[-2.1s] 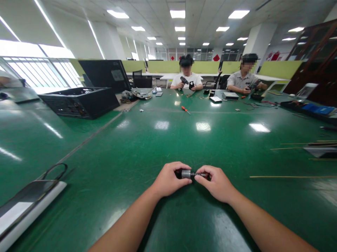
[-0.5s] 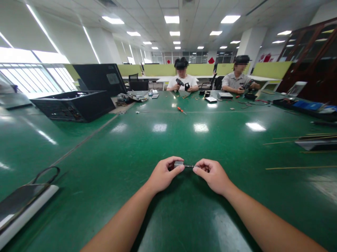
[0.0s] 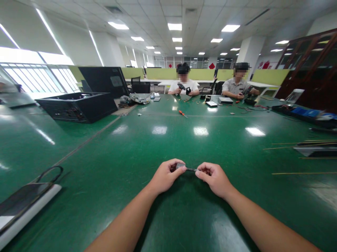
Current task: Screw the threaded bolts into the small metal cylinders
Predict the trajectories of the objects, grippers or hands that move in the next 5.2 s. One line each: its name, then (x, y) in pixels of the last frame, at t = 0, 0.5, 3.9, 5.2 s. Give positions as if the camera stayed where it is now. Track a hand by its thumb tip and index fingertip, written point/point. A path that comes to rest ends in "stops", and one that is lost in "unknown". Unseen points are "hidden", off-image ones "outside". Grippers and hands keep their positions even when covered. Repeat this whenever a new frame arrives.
metal cylinder with threaded shaft: (183, 167) (183, 167) hidden (184, 180)
small black ring nut: (207, 172) (207, 171) hidden (203, 181)
right hand: (196, 172)/(197, 174) (196, 172)/(198, 173) (197, 206)/(184, 197) (192, 185)/(190, 180)

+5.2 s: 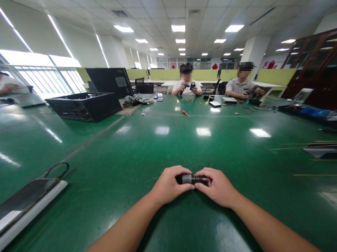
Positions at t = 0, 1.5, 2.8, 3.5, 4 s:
left hand: (194, 188)/(193, 177) (194, 187)/(193, 177) (193, 187)/(193, 177) (193, 186)/(193, 176) (190, 180)/(190, 169)
right hand: (197, 185)/(194, 180) (196, 183)/(195, 183) (198, 183)/(197, 182) (199, 182)/(198, 181) (200, 178)/(199, 177)

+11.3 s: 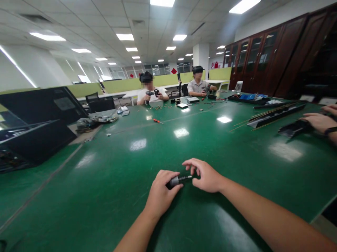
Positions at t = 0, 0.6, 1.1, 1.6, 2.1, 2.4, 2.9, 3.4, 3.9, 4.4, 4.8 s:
small black ring nut: (198, 172) (196, 179) stops
right hand: (196, 181)/(183, 167) (185, 185)/(182, 182) (186, 184)/(183, 183) (187, 184)/(185, 183) stops

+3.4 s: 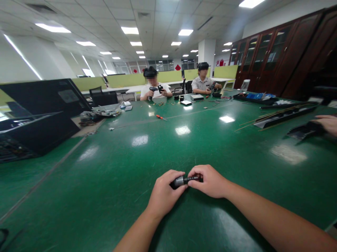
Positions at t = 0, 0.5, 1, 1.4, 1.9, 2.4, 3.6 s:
metal cylinder with threaded shaft: (181, 181) (180, 181) (180, 181) (180, 181) (179, 181) (177, 178) (176, 177)
small black ring nut: (201, 178) (201, 178) (201, 178) (202, 177) (202, 176) (202, 174) (205, 171)
left hand: (185, 184)/(186, 176) (185, 184)/(186, 176) (185, 184)/(186, 176) (185, 185)/(186, 176) (184, 184)/(185, 175) (181, 181)/(182, 173) (180, 180)/(180, 172)
right hand: (190, 183)/(189, 182) (189, 184)/(189, 182) (190, 183)/(189, 181) (191, 183)/(189, 181) (192, 181)/(190, 180) (191, 179)/(190, 179) (195, 174)/(193, 174)

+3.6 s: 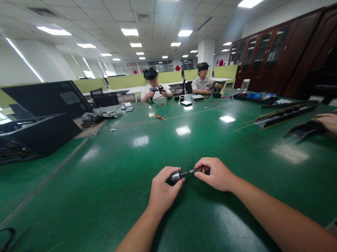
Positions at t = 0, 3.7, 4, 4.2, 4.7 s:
metal cylinder with threaded shaft: (177, 176) hidden (129, 207) (178, 176) (184, 179)
small black ring nut: (206, 170) hidden hidden (210, 167) (204, 177)
right hand: (196, 173)/(195, 173) outside/(175, 238) (199, 220)/(182, 198) (200, 178)/(194, 163) (196, 185)/(189, 175)

